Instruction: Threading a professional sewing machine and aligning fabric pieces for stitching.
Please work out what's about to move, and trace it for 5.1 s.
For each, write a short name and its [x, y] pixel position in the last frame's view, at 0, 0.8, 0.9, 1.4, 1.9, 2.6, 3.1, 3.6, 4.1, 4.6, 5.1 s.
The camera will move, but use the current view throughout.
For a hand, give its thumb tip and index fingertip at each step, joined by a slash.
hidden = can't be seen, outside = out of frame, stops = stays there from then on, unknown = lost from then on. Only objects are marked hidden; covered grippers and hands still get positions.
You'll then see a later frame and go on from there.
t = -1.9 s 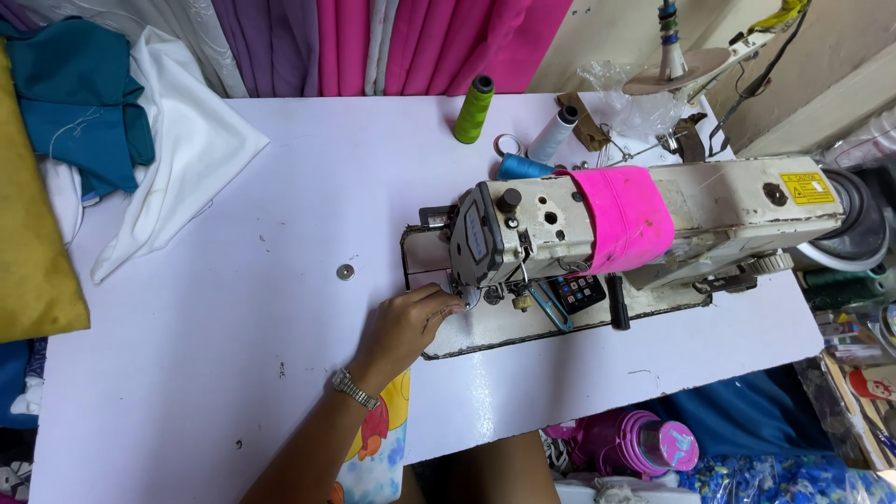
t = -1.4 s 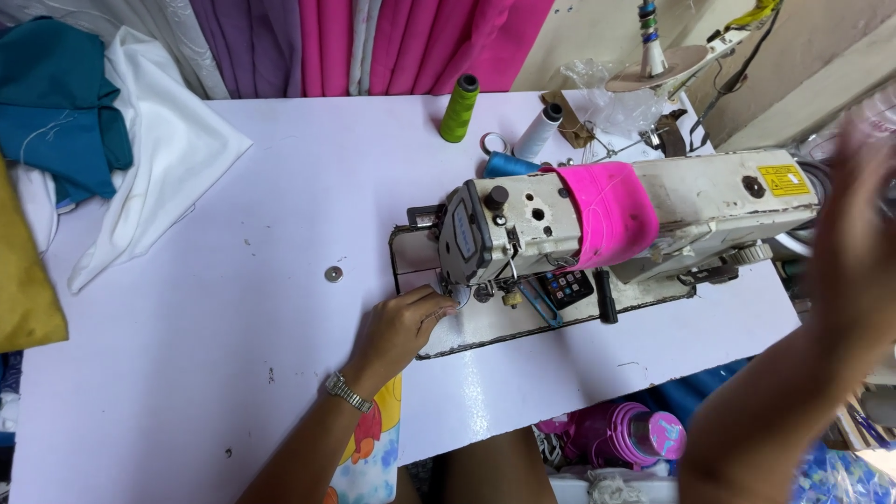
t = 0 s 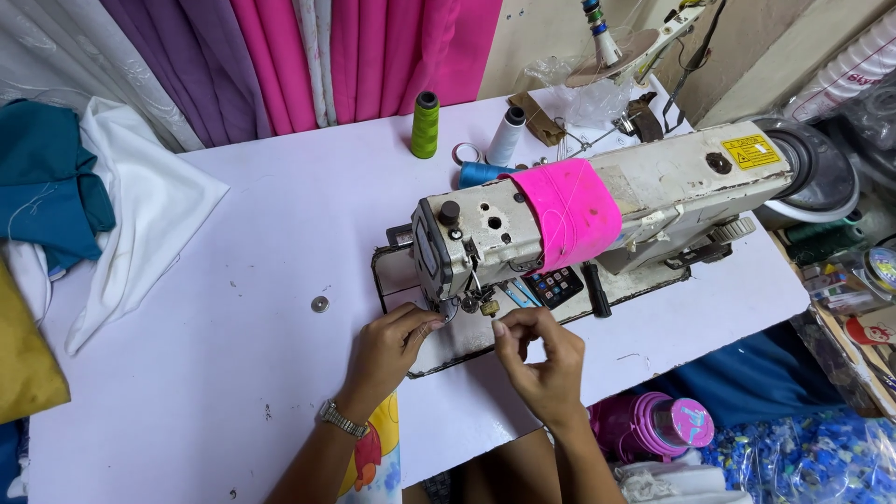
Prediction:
strand of white thread: [469, 322] [586, 188] [586, 189] [597, 160] [589, 147] [443, 321] [447, 319] [442, 331] [453, 314] [510, 300] [504, 302]
left hand: [433, 323]/[441, 319] [436, 322]/[442, 317] [437, 323]/[443, 318] [437, 323]/[444, 316] [436, 322]/[443, 317] [433, 322]/[440, 322] [434, 325]/[442, 323] [436, 346]/[438, 349] [448, 314]/[441, 319] [521, 278]/[504, 298] [521, 281]/[519, 262]
right hand: [498, 325]/[501, 329] [597, 186]/[588, 186] [619, 178]/[594, 187] [632, 99]/[633, 108] outside/[635, 7] [538, 301]/[538, 295] [487, 316]/[488, 299] [450, 342]/[449, 318] [504, 320]/[506, 303] [499, 304]/[505, 293] [498, 297]/[504, 298]

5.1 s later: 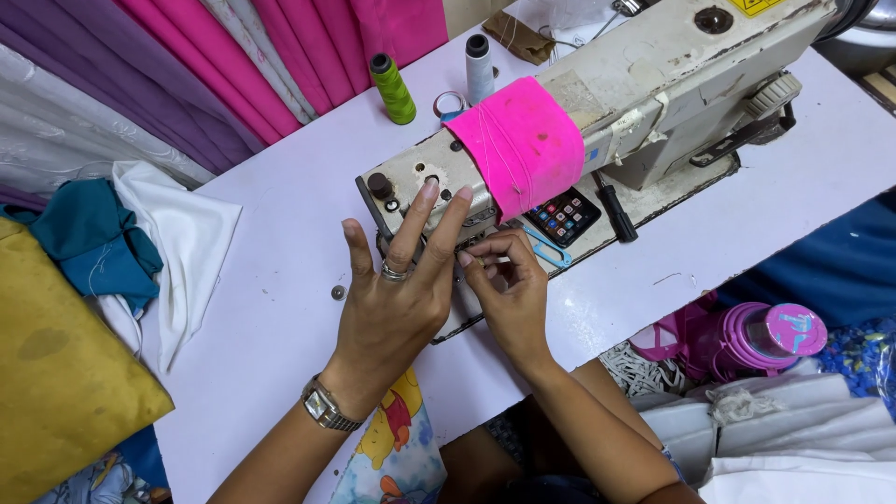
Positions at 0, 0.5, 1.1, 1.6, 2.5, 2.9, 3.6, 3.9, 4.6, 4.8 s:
small metal bobbin: [337, 293] [337, 293] [337, 293] [337, 293] [337, 293] [338, 295] [419, 319] [419, 328] [439, 335] [438, 334]
metal bobbin case: hidden hidden hidden hidden hidden hidden [446, 328] [440, 324] [426, 336] [424, 336]
left hand: [455, 240]/[455, 219] [440, 240]/[452, 237] [442, 240]/[453, 224] [373, 271]/[335, 253] [378, 319]/[374, 324] [336, 302]/[332, 291] [411, 330]/[408, 314] [411, 344]/[401, 323] [425, 352]/[402, 305] [427, 348]/[403, 308]
right hand: [464, 255]/[468, 255] [460, 263]/[460, 255] [459, 283]/[460, 256] [488, 298]/[495, 271] [466, 316]/[463, 306] [494, 257]/[492, 244] [450, 338]/[444, 315] [444, 345]/[453, 302] [440, 351]/[475, 293] [439, 352]/[466, 301]

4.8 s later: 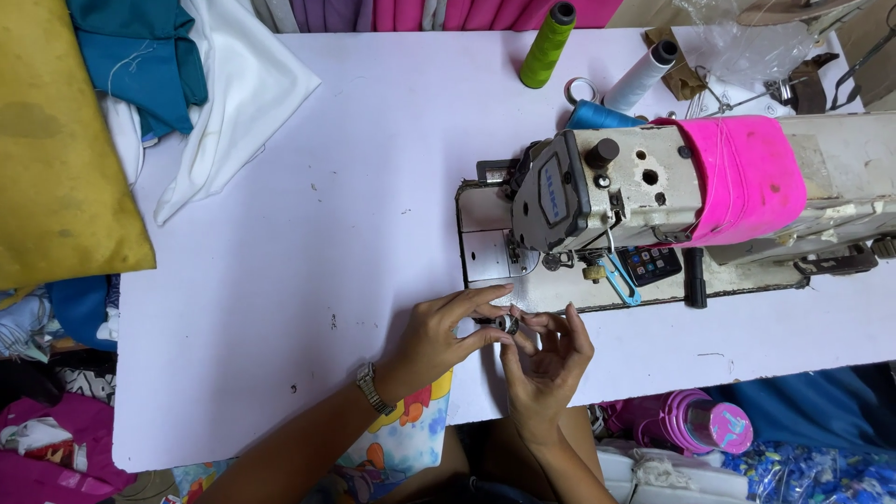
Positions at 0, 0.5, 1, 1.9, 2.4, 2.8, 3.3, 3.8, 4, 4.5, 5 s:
metal bobbin case: [508, 323] [496, 304] [490, 293] [491, 295] [488, 294] [478, 286] [476, 291] [491, 313] [494, 314] [497, 319] [503, 335]
left hand: [510, 338]/[509, 288] [496, 319]/[493, 279] [496, 310]/[490, 265] [496, 312]/[496, 281] [492, 312]/[493, 280] [487, 298]/[480, 270] [488, 303]/[479, 279] [497, 327]/[493, 306] [496, 326]/[493, 306] [502, 334]/[499, 315] [504, 349]/[502, 326]
right hand: [507, 344]/[569, 308] [566, 309]/[584, 290] [665, 270]/[697, 258] [694, 305]/[693, 272] [682, 290]/[678, 263] [651, 221]/[645, 202] [636, 252]/[636, 240] [516, 330]/[511, 309] [509, 332]/[513, 310] [508, 328]/[511, 322] [513, 324]/[512, 322]

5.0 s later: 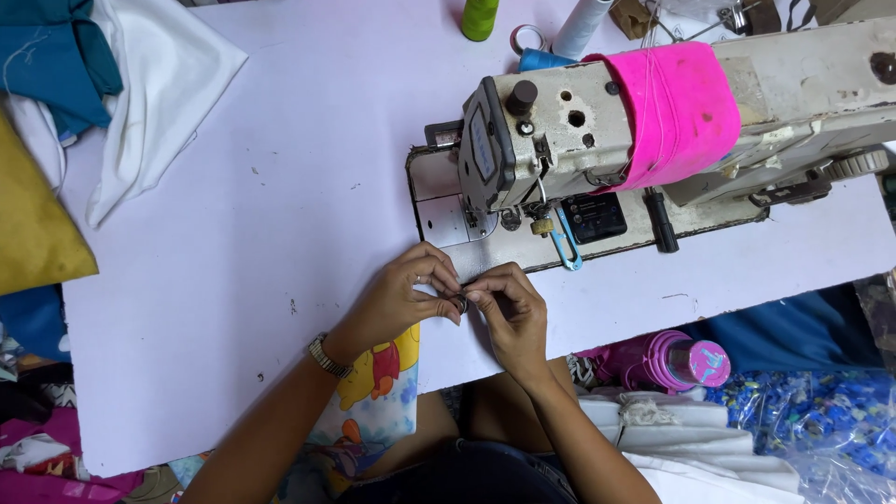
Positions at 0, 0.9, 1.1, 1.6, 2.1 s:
metal bobbin case: [461, 301] [463, 316] [460, 313] [450, 297] [392, 251]
left hand: [462, 314]/[459, 292] [467, 332]/[448, 320] [461, 327]/[443, 313] [455, 309]/[443, 292] [405, 265]/[396, 243]
right hand: [469, 288]/[468, 287] [463, 294]/[465, 298] [459, 294]/[461, 298] [586, 207]/[594, 197] [460, 401]/[454, 398]

